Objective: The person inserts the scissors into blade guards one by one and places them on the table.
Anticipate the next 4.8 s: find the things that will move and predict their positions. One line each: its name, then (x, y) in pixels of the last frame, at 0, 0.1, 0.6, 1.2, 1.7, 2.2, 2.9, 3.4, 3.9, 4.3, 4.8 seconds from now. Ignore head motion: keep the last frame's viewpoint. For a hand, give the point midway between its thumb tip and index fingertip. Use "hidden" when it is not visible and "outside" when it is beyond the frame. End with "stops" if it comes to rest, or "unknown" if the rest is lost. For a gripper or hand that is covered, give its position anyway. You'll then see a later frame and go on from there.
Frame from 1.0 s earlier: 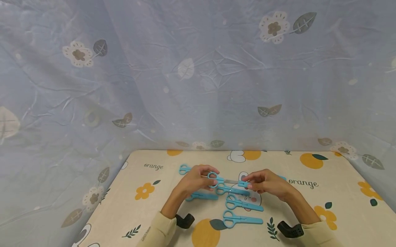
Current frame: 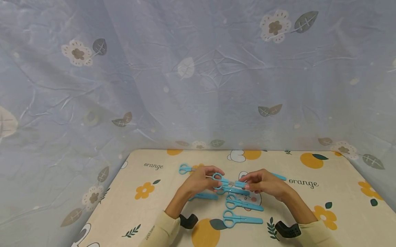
left hand: (222, 179) (222, 180) (223, 179) (223, 179) (224, 180) (226, 182) (227, 183) stops

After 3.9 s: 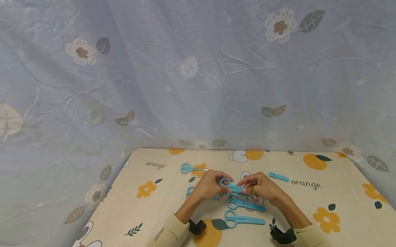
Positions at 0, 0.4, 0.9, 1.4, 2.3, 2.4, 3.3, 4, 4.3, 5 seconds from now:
light blue scissors: (235, 188) (234, 188) (233, 189) (229, 189) (220, 194) (219, 194) (208, 205) (204, 206) stops
light blue blade guard: (241, 190) (240, 190) (240, 191) (237, 192) (234, 197) (232, 197) (218, 208) (213, 209) stops
left hand: (231, 186) (230, 187) (228, 186) (222, 184) (212, 188) (211, 189) (201, 199) (197, 202) (196, 201) (190, 192)
right hand: (240, 187) (238, 188) (238, 188) (237, 190) (243, 196) (244, 196) (256, 196) (260, 196) (262, 195) (270, 191)

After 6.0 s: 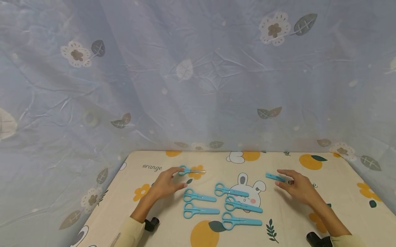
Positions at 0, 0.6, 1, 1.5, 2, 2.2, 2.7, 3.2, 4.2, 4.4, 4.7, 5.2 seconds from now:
light blue scissors: (191, 171) (191, 171) (191, 171) (191, 171) (188, 173) (188, 173) (189, 174) (190, 176) (193, 180) (195, 180) (198, 180) (203, 181)
light blue blade guard: (275, 177) (275, 177) (274, 177) (274, 177) (272, 177) (272, 176) (270, 180) (268, 182) (265, 187) (263, 187) (261, 188) (256, 189)
left hand: (185, 175) (187, 168) (187, 167) (186, 168) (184, 170) (184, 172) (184, 173) (184, 172) (187, 176) (189, 177) (190, 177) (196, 178)
right hand: (275, 176) (270, 173) (272, 175) (271, 177) (271, 178) (270, 178) (268, 180) (267, 182) (263, 186) (262, 187) (259, 187) (254, 187)

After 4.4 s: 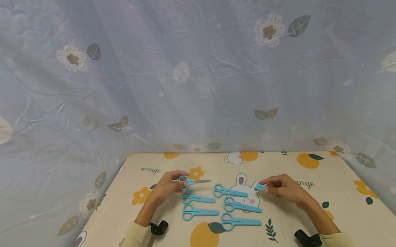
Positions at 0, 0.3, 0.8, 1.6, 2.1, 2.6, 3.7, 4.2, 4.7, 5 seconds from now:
light blue scissors: (194, 182) (196, 182) (201, 182) (213, 182) (218, 183) (222, 183) (224, 184) (225, 184) (227, 184) (228, 184)
light blue blade guard: (262, 187) (260, 187) (255, 189) (251, 187) (247, 187) (246, 187) (244, 187) (242, 186) stops
left hand: (188, 179) (189, 178) (195, 179) (206, 178) (212, 179) (215, 180) (218, 180) (218, 181) (221, 180) (222, 180)
right hand: (260, 187) (258, 187) (253, 188) (250, 186) (246, 186) (245, 186) (242, 185) (241, 185) stops

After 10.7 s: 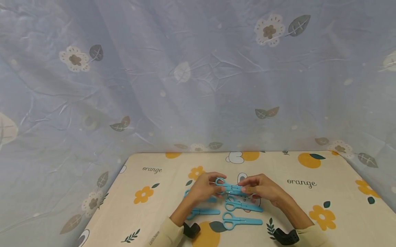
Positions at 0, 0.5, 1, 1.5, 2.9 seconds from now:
light blue scissors: (231, 187) (227, 186) (215, 184) (204, 182) (191, 184)
light blue blade guard: (238, 189) (237, 189) (225, 187) (213, 184) (199, 185)
left hand: (225, 183) (218, 181) (205, 177) (193, 176) (183, 178)
right hand: (238, 186) (241, 187) (244, 188) (254, 188) (266, 187)

